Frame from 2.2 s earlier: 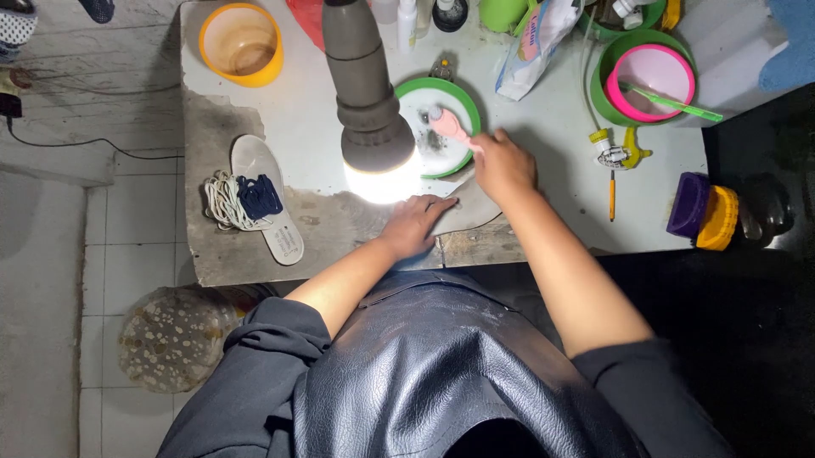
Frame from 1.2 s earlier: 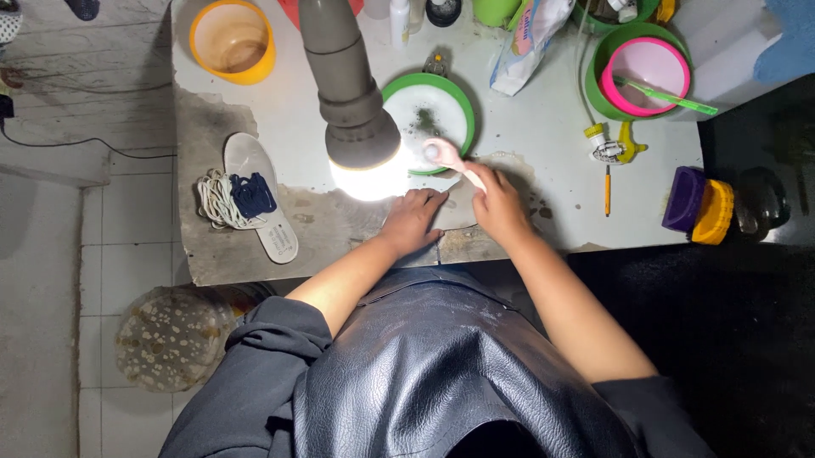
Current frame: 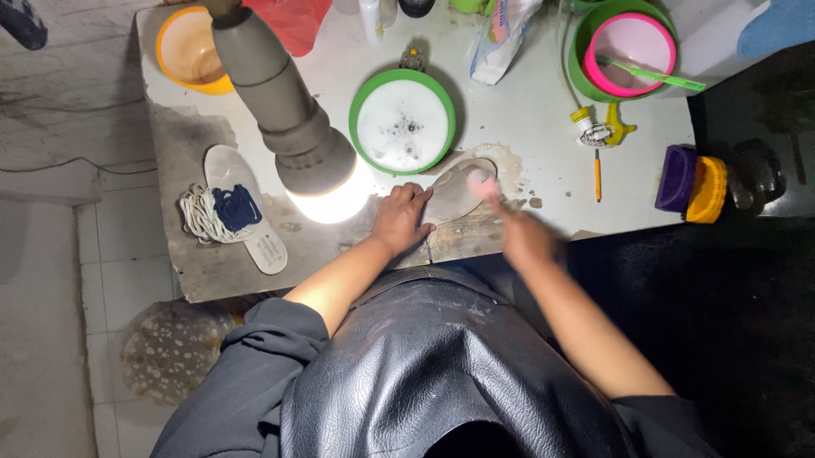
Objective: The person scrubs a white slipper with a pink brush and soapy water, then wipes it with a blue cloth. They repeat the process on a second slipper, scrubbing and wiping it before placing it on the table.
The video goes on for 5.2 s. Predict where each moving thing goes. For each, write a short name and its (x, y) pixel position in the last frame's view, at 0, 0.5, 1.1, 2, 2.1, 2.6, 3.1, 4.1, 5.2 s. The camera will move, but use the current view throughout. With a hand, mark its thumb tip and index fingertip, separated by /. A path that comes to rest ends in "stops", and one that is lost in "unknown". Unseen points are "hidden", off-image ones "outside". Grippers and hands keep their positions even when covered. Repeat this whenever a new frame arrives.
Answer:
pink scrub brush: (489, 195) (481, 222) (464, 224) (472, 190) (451, 200) (491, 171) (447, 200) (487, 173) (500, 192)
left hand: (430, 229)/(429, 193) (432, 230)/(429, 193) (431, 231)/(429, 195) (430, 230)/(425, 183) stops
right hand: (507, 228)/(486, 202) (482, 238)/(497, 249) (481, 249)/(467, 236) (488, 217)/(473, 200) (477, 229)/(450, 205) (509, 198)/(489, 171) (468, 229)/(442, 204) (505, 204)/(486, 174) (514, 218)/(498, 192)

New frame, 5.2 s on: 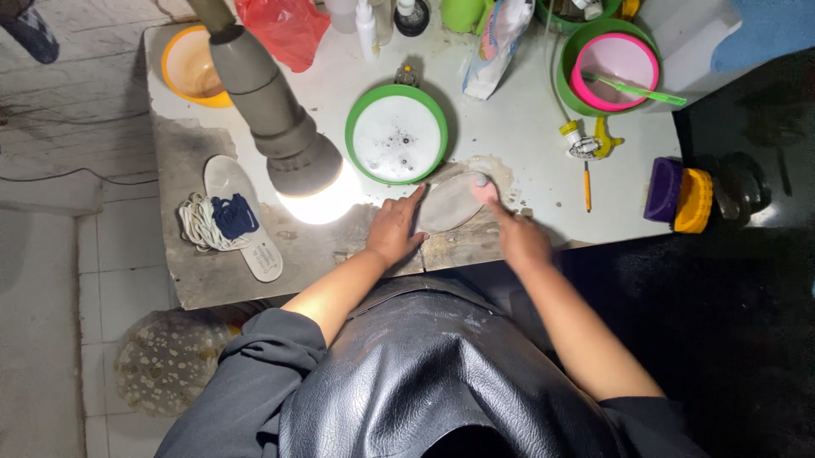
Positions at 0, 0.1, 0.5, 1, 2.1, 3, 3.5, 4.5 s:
pink scrub brush: (492, 201) (460, 224) (444, 237) (476, 216) (495, 202) (471, 209) (473, 221) (449, 222)
right hand: (505, 226)/(490, 201) (475, 248)/(453, 225) (460, 259)/(441, 244) (492, 237)/(474, 220) (510, 228)/(492, 201) (484, 237)/(473, 225) (490, 244)/(476, 238) (468, 249)/(445, 226)

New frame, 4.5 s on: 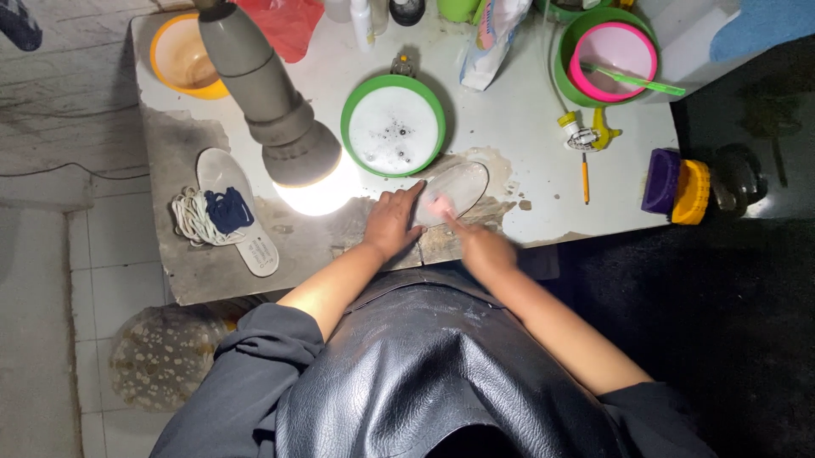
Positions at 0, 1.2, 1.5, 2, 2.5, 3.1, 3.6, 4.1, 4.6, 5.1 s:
pink scrub brush: (448, 215) (445, 197) (436, 201) (446, 143) (410, 148) (416, 141) (418, 152) (424, 159) (441, 221) (462, 207)
right hand: (468, 242)/(444, 220) (467, 222)/(444, 196) (454, 233)/(433, 203) (465, 173)/(444, 146) (428, 148)/(419, 154) (433, 153)/(423, 155) (444, 181)/(431, 165) (444, 187)/(431, 172) (457, 242)/(440, 219) (483, 233)/(464, 213)

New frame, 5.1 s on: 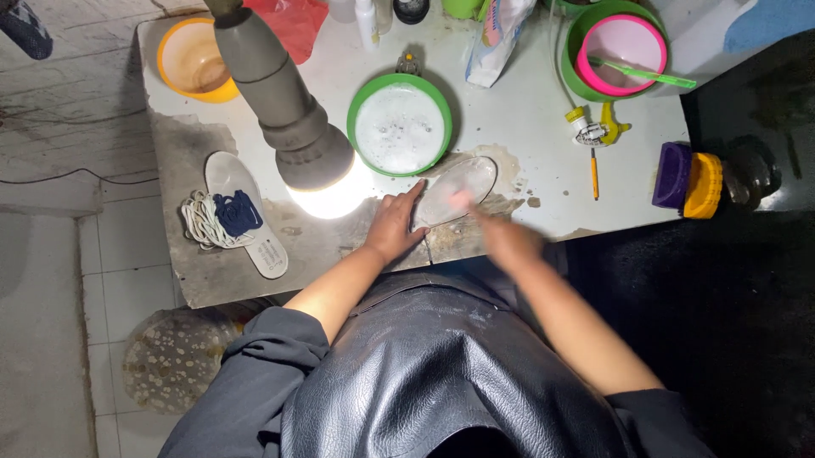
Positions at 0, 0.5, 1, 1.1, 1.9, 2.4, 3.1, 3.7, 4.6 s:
pink scrub brush: (469, 206) (494, 188) (453, 218) (470, 211) (449, 205) (480, 178) (443, 202) (501, 173) (474, 211)
right hand: (491, 232)/(471, 212) (512, 222)/(494, 196) (472, 243)/(460, 234) (488, 238)/(472, 222) (471, 227)/(446, 207) (496, 206)/(477, 181) (481, 220)/(460, 195) (516, 200)/(499, 174) (496, 241)/(476, 224)

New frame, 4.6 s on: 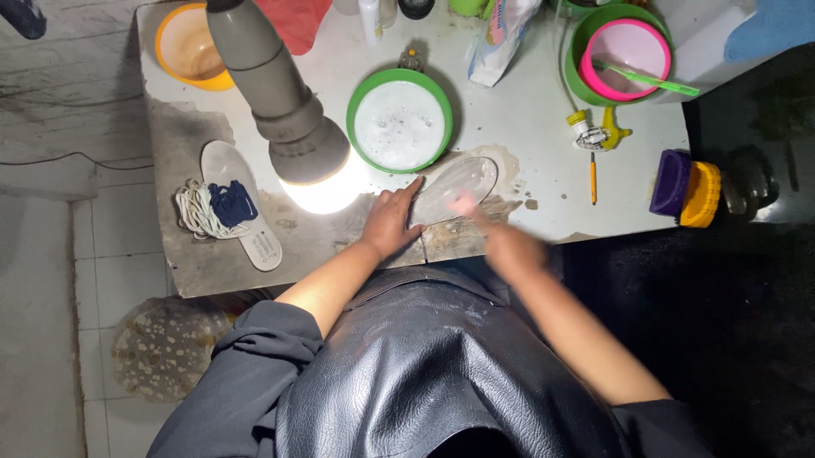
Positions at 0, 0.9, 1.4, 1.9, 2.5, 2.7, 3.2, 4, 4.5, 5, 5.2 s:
pink scrub brush: (472, 211) (453, 224) (482, 205) (495, 183) (463, 192) (481, 181) (499, 172) (495, 186) (504, 180) (498, 188) (467, 220)
right hand: (493, 242)/(474, 224) (474, 243)/(448, 223) (498, 227)/(476, 202) (510, 209)/(493, 184) (481, 219)/(458, 190) (495, 205)/(473, 179) (514, 197)/(498, 170) (512, 213)/(492, 186) (521, 208)/(503, 181) (515, 215)/(496, 185) (486, 240)/(463, 224)

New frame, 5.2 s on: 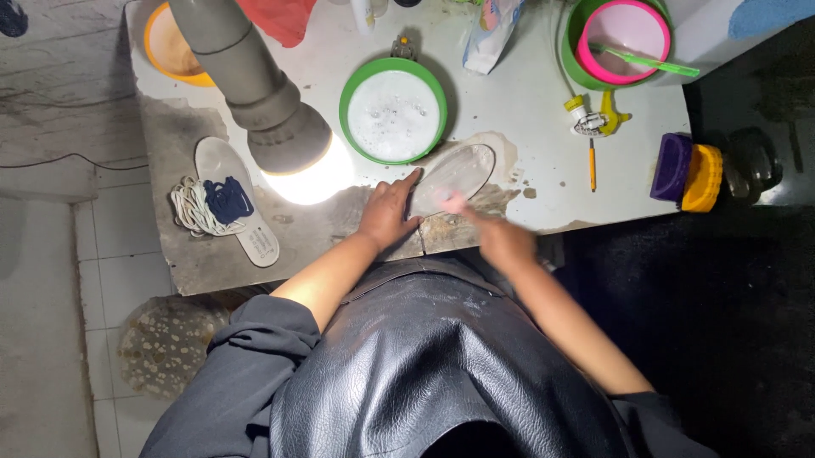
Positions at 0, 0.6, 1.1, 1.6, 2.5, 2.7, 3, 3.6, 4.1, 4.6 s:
pink scrub brush: (463, 210) (500, 170) (489, 161) (468, 171) (466, 186) (482, 187) (450, 210) (494, 194) (501, 169) (501, 156)
right hand: (483, 230)/(460, 214) (516, 194)/(498, 170) (505, 191)/(489, 162) (487, 198)/(465, 169) (487, 210)/(465, 187) (501, 215)/(482, 188) (472, 234)/(449, 217) (512, 215)/(492, 195) (520, 192)/(498, 168) (516, 178)/(499, 155)

